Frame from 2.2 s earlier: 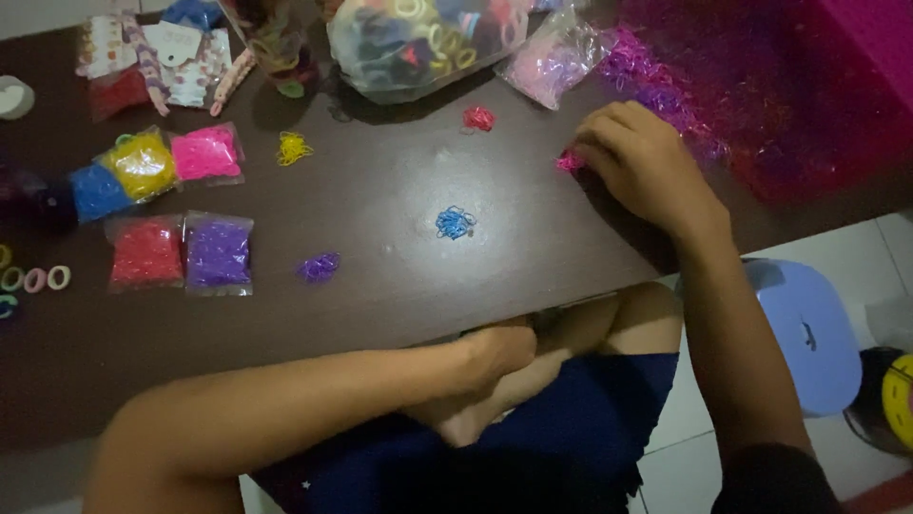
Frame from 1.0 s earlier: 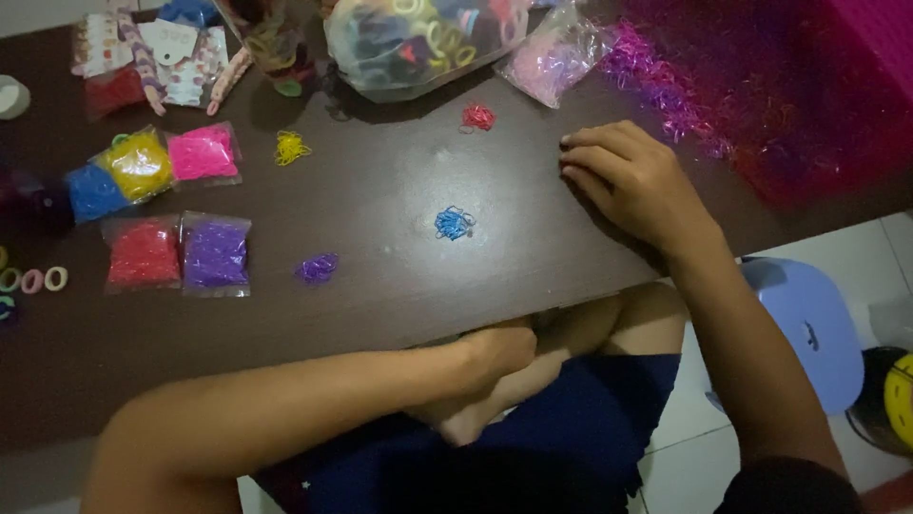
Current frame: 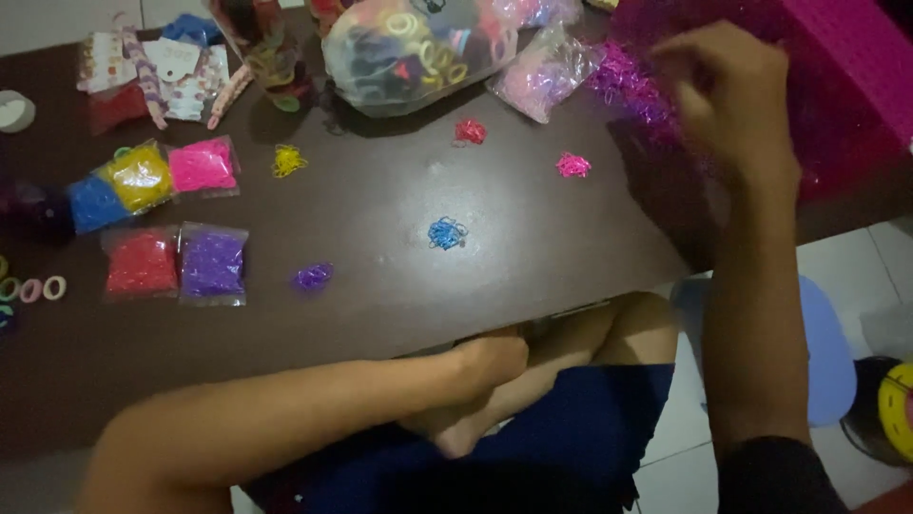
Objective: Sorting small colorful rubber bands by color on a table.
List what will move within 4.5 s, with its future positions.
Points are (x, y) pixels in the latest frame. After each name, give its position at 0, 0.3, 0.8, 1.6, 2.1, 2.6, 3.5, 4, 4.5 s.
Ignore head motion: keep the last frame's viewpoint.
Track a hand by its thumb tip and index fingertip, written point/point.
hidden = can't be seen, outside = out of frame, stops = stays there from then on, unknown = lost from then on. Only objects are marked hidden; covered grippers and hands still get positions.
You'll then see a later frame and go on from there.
small blue rubber band: hidden hidden hidden hidden (491, 160) (428, 206) hidden hidden hidden
left hand: (506, 365)/(492, 361) (511, 358)/(497, 354) (497, 369)/(483, 367) (493, 374)/(477, 371) (492, 369)/(476, 362) (500, 363)/(489, 360) (581, 330)/(588, 318) (558, 308)/(552, 301) (556, 307)/(551, 299)
right hand: (678, 69)/(656, 47) (646, 75)/(629, 54) (670, 67)/(663, 47) (657, 46)/(644, 33) (503, 145)/(500, 142) (442, 206)/(432, 206) (613, 61)/(612, 45) (608, 91)/(596, 64) (596, 96)/(587, 75)

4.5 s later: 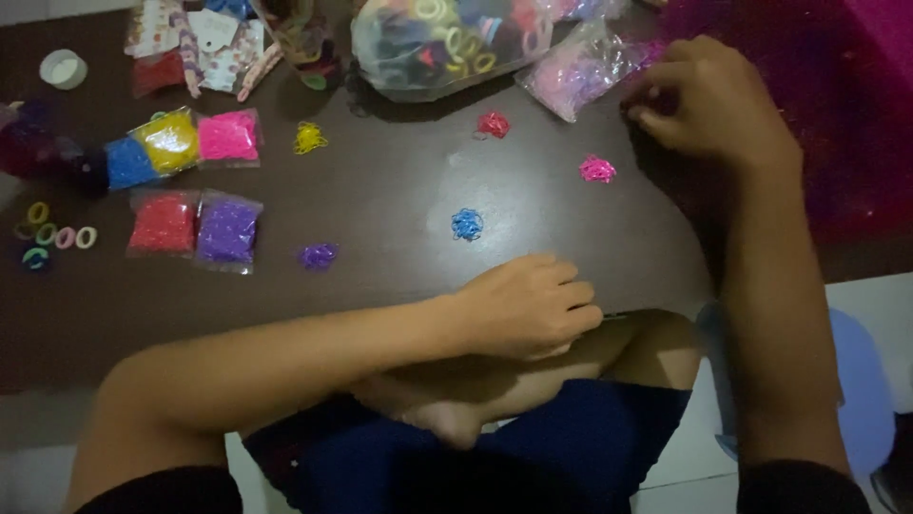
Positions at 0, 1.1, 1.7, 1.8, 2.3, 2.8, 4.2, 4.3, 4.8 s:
small purple rubber band: hidden (577, 116) (547, 156) (553, 158) (518, 132) (269, 239) hidden hidden hidden
left hand: (577, 326)/(573, 317) (573, 231)/(578, 194) (555, 162)/(547, 147) (556, 158)/(550, 155) (516, 128)/(507, 127) (262, 245)/(258, 238) (311, 261)/(306, 231) (332, 250)/(311, 209) (565, 423)/(566, 405)
right hand: (645, 113)/(638, 90) (585, 121)/(584, 106) (553, 159)/(557, 121) (555, 160)/(561, 129) (655, 33)/(649, 30) (598, 55)/(599, 54) (691, 67)/(671, 43) (688, 64)/(671, 47) (697, 62)/(687, 41)

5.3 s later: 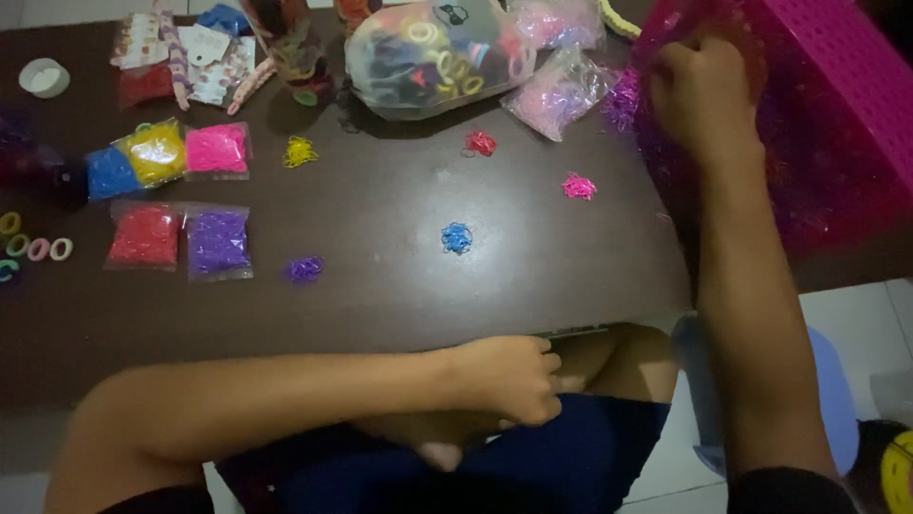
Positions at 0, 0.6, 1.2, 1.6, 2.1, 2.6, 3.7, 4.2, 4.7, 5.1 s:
small yellow rubber band: hidden hidden (506, 146) (409, 112) (295, 137) hidden hidden hidden hidden hidden
left hand: (525, 412)/(529, 398) (593, 381)/(583, 379) (503, 158)/(501, 139) (393, 107)/(396, 105) (282, 137)/(277, 122) (255, 146)/(270, 127) (302, 143)/(298, 122) (318, 143)/(321, 106) (569, 398)/(578, 387) (547, 412)/(540, 405)
right hand: (660, 76)/(657, 58) (674, 52)/(667, 39) (519, 145)/(516, 141) (529, 130)/(534, 119) (547, 117)/(550, 114) (553, 111)/(553, 99) (570, 102)/(567, 100) (654, 80)/(650, 71) (652, 79)/(638, 77) (652, 94)/(644, 77)

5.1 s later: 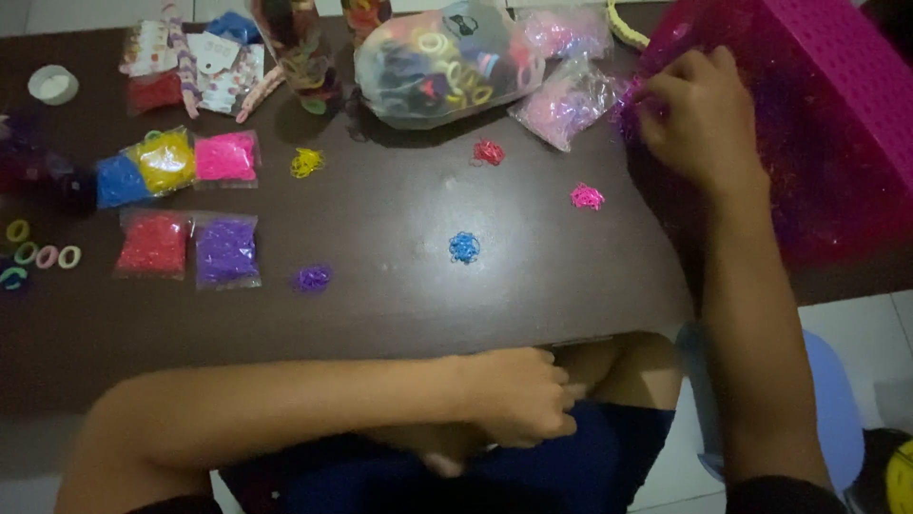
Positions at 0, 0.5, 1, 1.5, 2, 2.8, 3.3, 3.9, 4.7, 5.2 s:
left hand: (548, 426)/(540, 419) (539, 428)/(538, 417) (534, 406)/(525, 396) (533, 401)/(521, 392) (534, 407)/(520, 396) (538, 402)/(523, 394) (532, 398)/(517, 392) (535, 399)/(524, 392) (528, 397)/(522, 392) (537, 396)/(526, 389)
right hand: (655, 107)/(647, 90) (649, 111)/(651, 97) (658, 96)/(662, 86) (659, 103)/(658, 93) (670, 104)/(666, 83) (647, 122)/(641, 103) (647, 129)/(644, 108) (643, 125)/(644, 106) (510, 139)/(503, 137) (480, 162)/(476, 142)

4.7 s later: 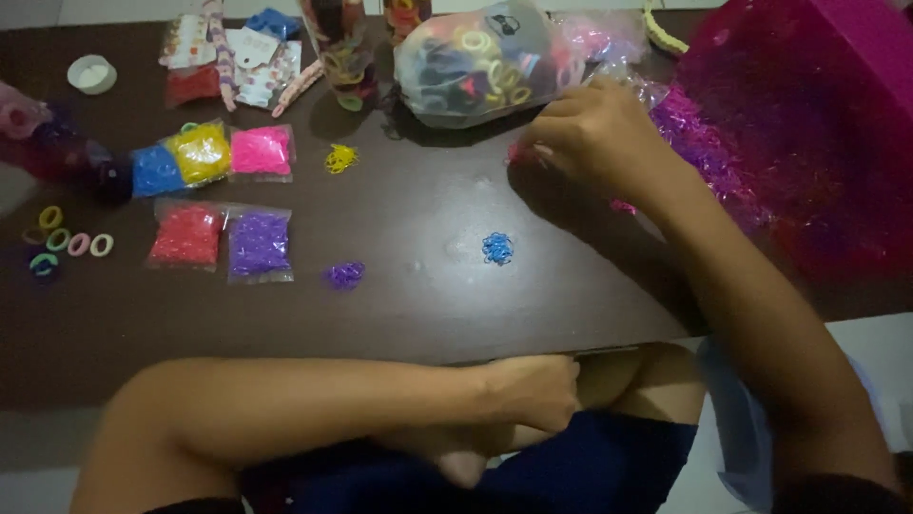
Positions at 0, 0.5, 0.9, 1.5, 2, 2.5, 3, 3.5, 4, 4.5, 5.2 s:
left hand: (543, 405)/(538, 399) (553, 404)/(541, 397) (553, 406)/(541, 400) (539, 413)/(533, 404) (512, 434)/(511, 410) (516, 427)/(513, 404) (523, 414)/(517, 403) (517, 427)/(516, 404) (521, 421)/(514, 405) (502, 437)/(510, 405) (521, 409)/(516, 402)
right hand: (537, 145)/(531, 143) (506, 167)/(503, 148) (566, 108)/(555, 97) (693, 107)/(685, 83) (671, 137)/(656, 108) (651, 128)/(651, 116) (652, 134)/(644, 120) (649, 133)/(647, 119) (662, 101)/(657, 87) (666, 107)/(662, 95) (650, 158)/(647, 144)

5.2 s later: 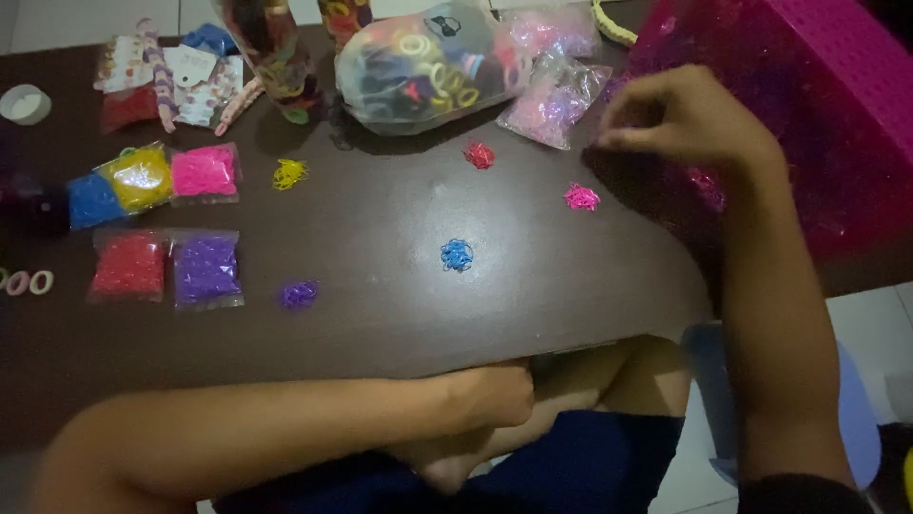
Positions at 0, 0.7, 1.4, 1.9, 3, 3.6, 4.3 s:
small pink rubber band: (596, 141) (572, 182) hidden hidden hidden hidden hidden
left hand: (504, 408)/(499, 401) (503, 405)/(494, 400) (539, 426)/(535, 417) (596, 393)/(617, 380) (600, 400)/(620, 388) (601, 397)/(618, 384) (594, 400)/(617, 391)
right hand: (611, 148)/(607, 134) (598, 179)/(572, 174) (653, 140)/(637, 117) (627, 149)/(622, 132) (676, 122)/(664, 98) (674, 105)/(666, 80) (626, 128)/(614, 101)

